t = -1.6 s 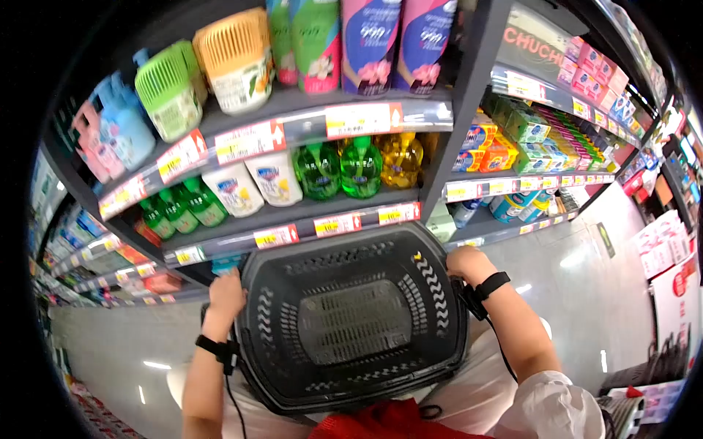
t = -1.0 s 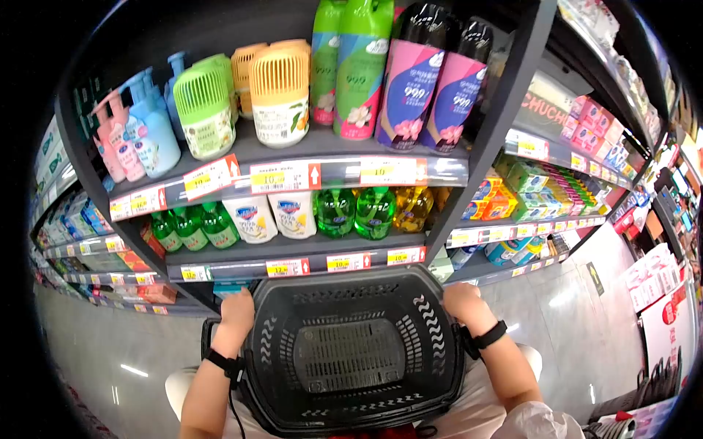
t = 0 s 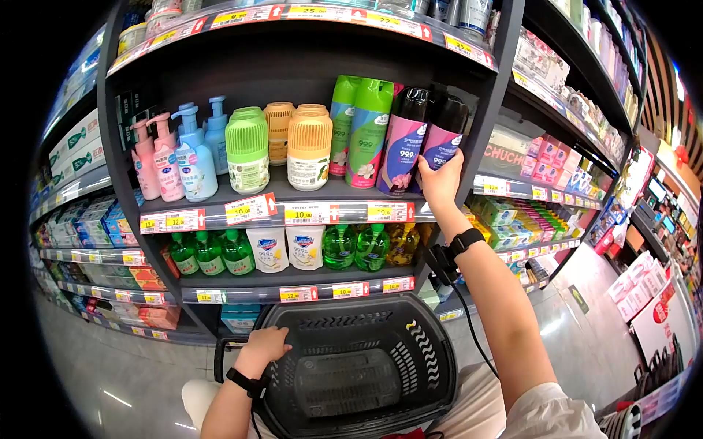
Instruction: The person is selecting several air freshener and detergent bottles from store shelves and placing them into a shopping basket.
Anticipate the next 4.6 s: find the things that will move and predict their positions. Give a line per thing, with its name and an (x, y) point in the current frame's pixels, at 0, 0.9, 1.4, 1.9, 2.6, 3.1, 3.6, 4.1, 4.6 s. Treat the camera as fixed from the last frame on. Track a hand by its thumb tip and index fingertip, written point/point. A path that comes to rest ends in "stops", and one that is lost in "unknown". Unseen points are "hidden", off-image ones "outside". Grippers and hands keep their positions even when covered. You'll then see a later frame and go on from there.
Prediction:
purple and pink air freshener can with black cap: (443, 144) (437, 224) (351, 318) (330, 341) (316, 379) (318, 387) (310, 390) (307, 384) (307, 383)
left hand: (289, 347)/(284, 328) (306, 351)/(304, 332) (355, 354)/(334, 306) (338, 354)/(313, 315) (266, 337)/(255, 303) (266, 328)/(258, 299) (274, 328)/(269, 301) stops
right hand: (420, 155)/(457, 144) (416, 244)/(450, 212) (335, 334)/(361, 300) (321, 342)/(326, 332) (304, 381)/(316, 378) (306, 385)/(324, 377) (297, 382)/(303, 375) (297, 380)/(306, 381) (322, 357)/(335, 355)

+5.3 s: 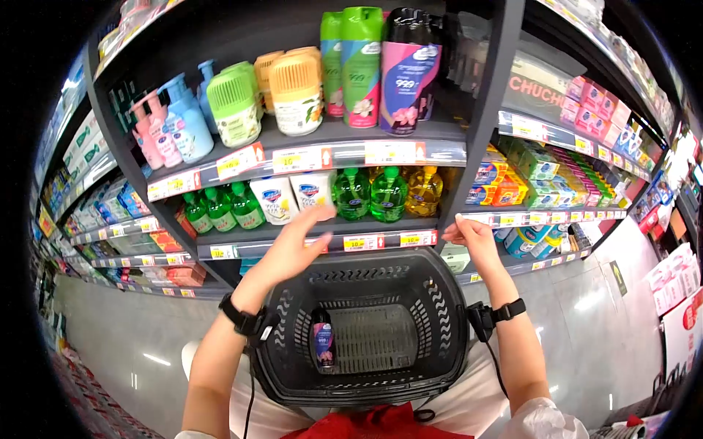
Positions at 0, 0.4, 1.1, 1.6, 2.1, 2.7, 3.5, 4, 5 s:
purple and pink air freshener can with black cap: (408, 75) (408, 75) (402, 76) (424, 73) (436, 173) (388, 289) (385, 295) (377, 286) (394, 296)
left hand: (328, 237)/(330, 210) (436, 38)/outside (433, 38)/(386, 0) (464, 88)/(428, 31) (493, 197)/(450, 115) (380, 235)/(390, 242) (369, 284)/(378, 280) (396, 320)/(377, 290) (401, 324)/(403, 304)
right hand: (458, 213)/(447, 228) (433, 235)/(442, 245) (438, 265)/(449, 272) (432, 268)/(442, 274) (462, 239)/(461, 225) (406, 289)/(390, 280) (405, 280)/(382, 287) (394, 286)/(396, 278) (405, 274)/(395, 277)

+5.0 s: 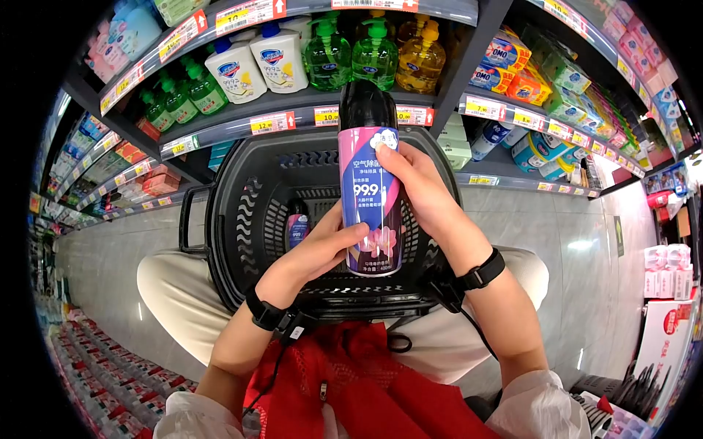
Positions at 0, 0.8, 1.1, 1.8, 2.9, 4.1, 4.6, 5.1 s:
purple and pink air freshener can with black cap: (370, 181) (377, 168) (352, 163) (372, 197) (360, 241) (356, 241) (362, 238) (363, 239)
left hand: (367, 218)/(378, 192) (383, 213)/(374, 182) (314, 177)/(366, 184) (281, 207)/(291, 189) (234, 165)/(230, 154) (232, 167)/(232, 151) stops
right hand: (377, 145)/(367, 151) (388, 137)/(388, 144) (385, 137)/(368, 152) (341, 189)/(347, 182) (314, 222)/(328, 221) (316, 228)/(334, 226) (326, 231)/(341, 229) (325, 230)/(342, 230)

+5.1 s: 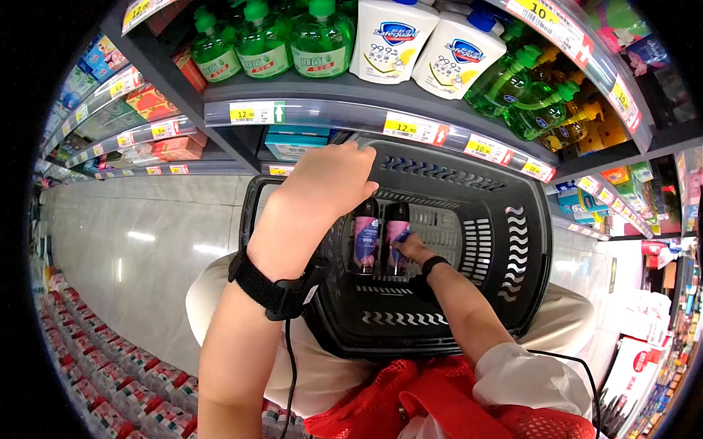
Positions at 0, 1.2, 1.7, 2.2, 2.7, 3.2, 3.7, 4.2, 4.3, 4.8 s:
purple and pink air freshener can with black cap: (397, 238) (386, 225) stops
purple and pink air freshener can with black cap: hidden hidden hidden hidden hidden hidden hidden (564, 257) (548, 248) (490, 228)
left hand: (366, 184)/(361, 158) (369, 189)/(362, 157) (532, 211)/(549, 180) (651, 65)/(613, 12) (633, 51)/(600, 4) (652, 70)/(632, 41) unknown
right hand: (390, 240)/(404, 241) (412, 219)/(415, 209) (573, 205)/(565, 187) (602, 217)/(598, 200) (602, 218)/(599, 201) (589, 212)/(587, 197) (600, 218)/(587, 205) (576, 263)/(548, 232) (563, 250)/(533, 229) (509, 209)/(475, 214)

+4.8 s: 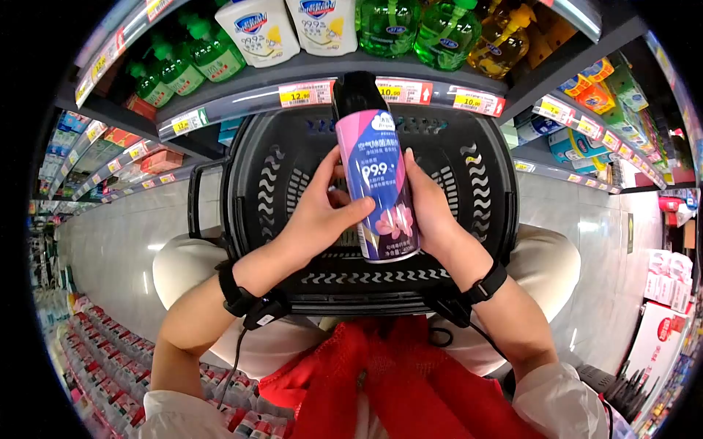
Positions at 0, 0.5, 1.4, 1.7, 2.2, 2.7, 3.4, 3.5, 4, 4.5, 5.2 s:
purple and pink air freshener can with black cap: (375, 170) (383, 174) (383, 200) (399, 213) (397, 195) (390, 198) (407, 199) (406, 200) (410, 203) (405, 207) (407, 207)
left hand: (374, 199)/(346, 146) (377, 196)/(355, 146) (384, 219)/(369, 188) (392, 226)/(383, 202) (394, 206)/(388, 205) (391, 209)/(376, 201) (403, 201)/(392, 199) (401, 204)/(391, 201) (403, 186)/(395, 158) (423, 188)/(420, 168) (407, 199)/(383, 191)
right hand: (407, 146)/(363, 160) (413, 152)/(372, 161) (450, 137)/(422, 138) (608, 144)/(577, 116) (633, 170)/(609, 136) (631, 164)/(606, 128) (630, 159)/(603, 124) (628, 157)/(601, 122) (618, 144)/(589, 112) (613, 137)/(584, 109) (610, 134)/(580, 106)

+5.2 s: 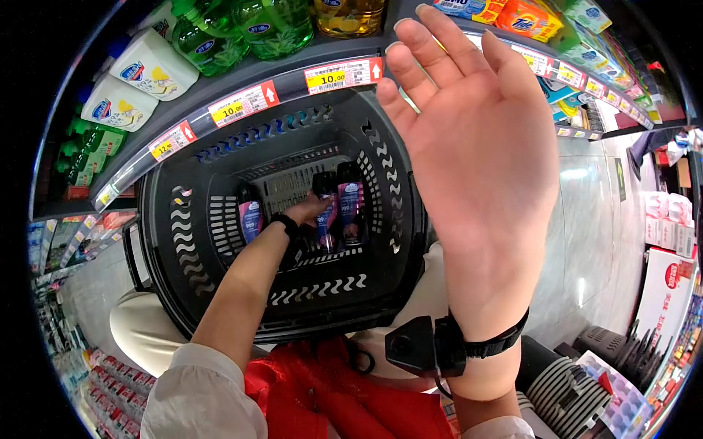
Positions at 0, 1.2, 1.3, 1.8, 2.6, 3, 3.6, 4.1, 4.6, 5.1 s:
purple and pink air freshener can with black cap: (249, 215) (249, 215) (249, 215) (249, 215) (254, 227) (257, 219) (292, 217) (297, 221) (300, 218) (261, 259)
purple and pink air freshener can with black cap: (350, 203) (343, 206) (338, 206) (318, 219) stops
purple and pink air freshener can with black cap: (325, 212) (320, 217) (316, 218) stops
left hand: (333, 199)/(312, 193) (346, 183)/(341, 162) (344, 185)/(339, 162) (328, 199)/(307, 164) (261, 185)/(246, 170) (269, 215)/(247, 206) (296, 212)/(296, 210) (305, 216)/(291, 207) (307, 218)/(297, 204) (246, 190)/(245, 158)
right hand: (502, 30)/(421, 7) (481, 21)/(396, 2) (482, 27)/(396, 4) (449, 4)/(383, 2) (298, 44)/(302, 42) (248, 126)/(267, 106) (252, 122)/(271, 106) (242, 123)/(265, 106) (241, 130)/(261, 109) (258, 157)/(267, 120)

